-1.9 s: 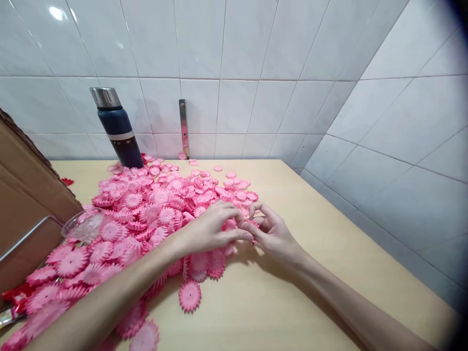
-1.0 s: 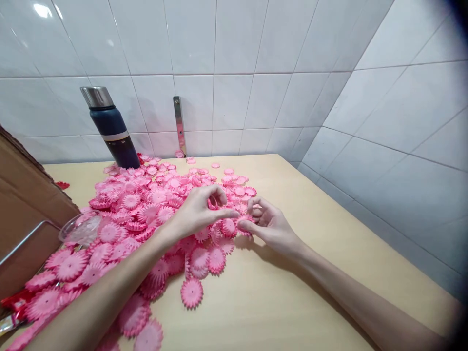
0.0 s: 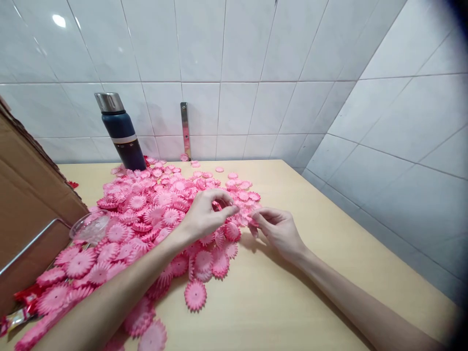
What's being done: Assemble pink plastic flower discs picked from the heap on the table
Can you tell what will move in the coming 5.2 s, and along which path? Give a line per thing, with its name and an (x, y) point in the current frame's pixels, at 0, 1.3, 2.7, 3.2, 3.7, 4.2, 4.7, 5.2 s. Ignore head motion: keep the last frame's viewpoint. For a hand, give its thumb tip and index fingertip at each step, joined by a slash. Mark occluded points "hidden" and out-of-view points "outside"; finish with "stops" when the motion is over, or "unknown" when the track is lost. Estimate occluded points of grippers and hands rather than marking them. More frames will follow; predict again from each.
stack of pink flower discs: (250, 216) (250, 220) (245, 225) (249, 230) (244, 231) (242, 230) (244, 230) (246, 225)
left hand: (242, 207)/(237, 212) (227, 204)/(228, 209) (224, 199)/(219, 192) (256, 234)/(250, 236) (249, 233)/(242, 237) (238, 231)/(233, 238) (213, 196)/(209, 201) (249, 224)/(240, 225)
right hand: (251, 215)/(248, 221) (247, 220)/(254, 216) (243, 225)/(250, 224) (244, 226)/(253, 225) (246, 225)/(245, 222) (240, 233)/(237, 222) (246, 231)/(246, 226) (246, 228)/(248, 217)

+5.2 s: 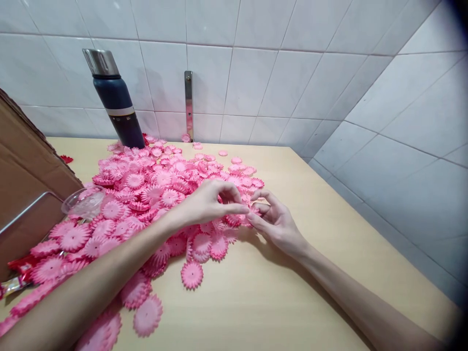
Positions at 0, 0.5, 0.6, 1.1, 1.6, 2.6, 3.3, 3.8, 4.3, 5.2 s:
stack of pink flower discs: (249, 210) (246, 210) (247, 209) (251, 219) (245, 214) (246, 216) (242, 216) (246, 208) (250, 211) (240, 209)
left hand: (253, 209)/(243, 210) (255, 216)/(243, 212) (255, 217)/(244, 212) (254, 226)/(246, 230) (218, 171)/(214, 166) (250, 216)/(244, 227) (215, 167)/(209, 163) (249, 208)/(242, 200) (253, 217)/(252, 221) (235, 206)/(234, 212)
right hand: (249, 213)/(252, 202) (247, 213)/(247, 205) (245, 214)/(250, 207) (247, 211)/(259, 212) (243, 215)/(243, 205) (244, 216)/(246, 204) (243, 216)/(244, 209) (246, 213)/(250, 200) (250, 210)/(255, 205) (254, 200)/(267, 200)

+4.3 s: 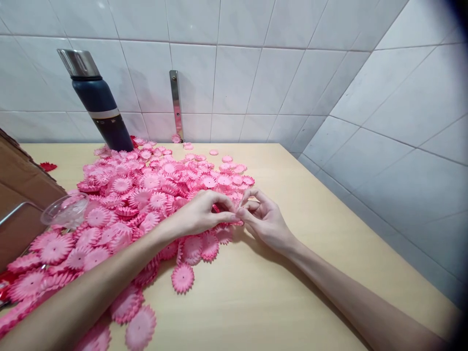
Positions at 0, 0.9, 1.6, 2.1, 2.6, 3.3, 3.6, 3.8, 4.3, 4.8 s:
layered pink flower disc: hidden hidden hidden hidden hidden (257, 189) (242, 200) (239, 203) (253, 190) (232, 213)
left hand: (241, 217)/(240, 221) (224, 206)/(224, 213) (233, 207)/(232, 211) (195, 165)/(193, 162) unknown
right hand: (237, 210)/(244, 204) (242, 200)/(256, 199) (237, 212)/(237, 206) (252, 189)/(256, 189) (229, 225)/(233, 211) (255, 197)/(249, 185) (241, 208)/(233, 200) (238, 201)/(233, 201) (252, 189)/(249, 184) (235, 210)/(231, 207)

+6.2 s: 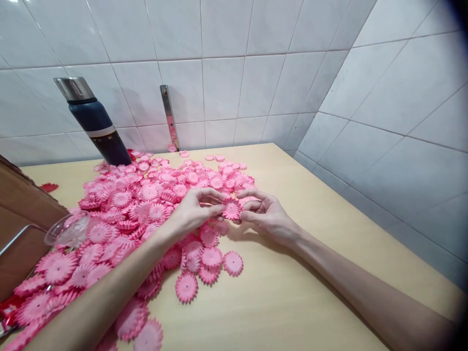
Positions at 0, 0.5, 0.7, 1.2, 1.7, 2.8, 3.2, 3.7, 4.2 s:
layered pink flower disc: (232, 209) (228, 204) (227, 203) (237, 210) (233, 210) (234, 207) (235, 208) (234, 209) (247, 193)
left hand: (230, 208)/(228, 203) (242, 214)/(237, 199) (241, 212)/(238, 196) (226, 208)/(229, 199) (224, 214)/(234, 198) (241, 218)/(239, 209) (240, 221)/(238, 203) (240, 218)/(234, 219) (218, 187)/(213, 194)
right hand: (240, 217)/(237, 198) (236, 218)/(236, 199) (235, 227)/(232, 198) (244, 202)/(245, 196) (237, 213)/(237, 206) (243, 207)/(242, 199) (241, 213)/(241, 201) (240, 213)/(242, 204) (253, 196)/(256, 190)

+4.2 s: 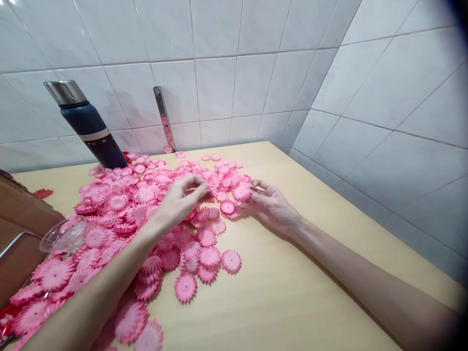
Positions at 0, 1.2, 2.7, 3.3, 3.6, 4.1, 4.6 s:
layered pink flower disc: (242, 192) (232, 228) stops
left hand: (213, 187)/(209, 194) (233, 214)/(231, 202) (231, 211)/(235, 210) (227, 212)/(226, 212) (235, 213)/(230, 214) (227, 206)/(224, 211) (217, 194)/(215, 201)
right hand: (248, 194)/(252, 188) (235, 212)/(231, 214) (236, 208)/(237, 202) (235, 215)/(238, 207) (235, 215)/(237, 208) (234, 214)/(238, 207) (241, 207)/(243, 205)

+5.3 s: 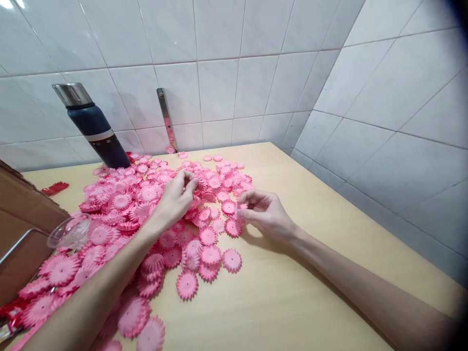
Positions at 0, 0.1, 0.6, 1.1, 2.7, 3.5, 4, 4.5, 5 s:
small stack of pink flower discs: (241, 210) (244, 209) (238, 200) (237, 204) hidden (242, 203) (245, 201) (230, 201) (229, 205)
left hand: (200, 181)/(197, 187) (204, 181)/(200, 186) (209, 189)/(205, 188) (226, 200)/(224, 213) (224, 194)/(223, 194) (239, 212)/(237, 205) (218, 195)/(211, 186) (237, 196)/(239, 211) (235, 214)/(232, 197)
right hand: (238, 213)/(239, 206) (242, 211)/(241, 204) (236, 209)/(238, 191) (236, 211)/(235, 200) unknown

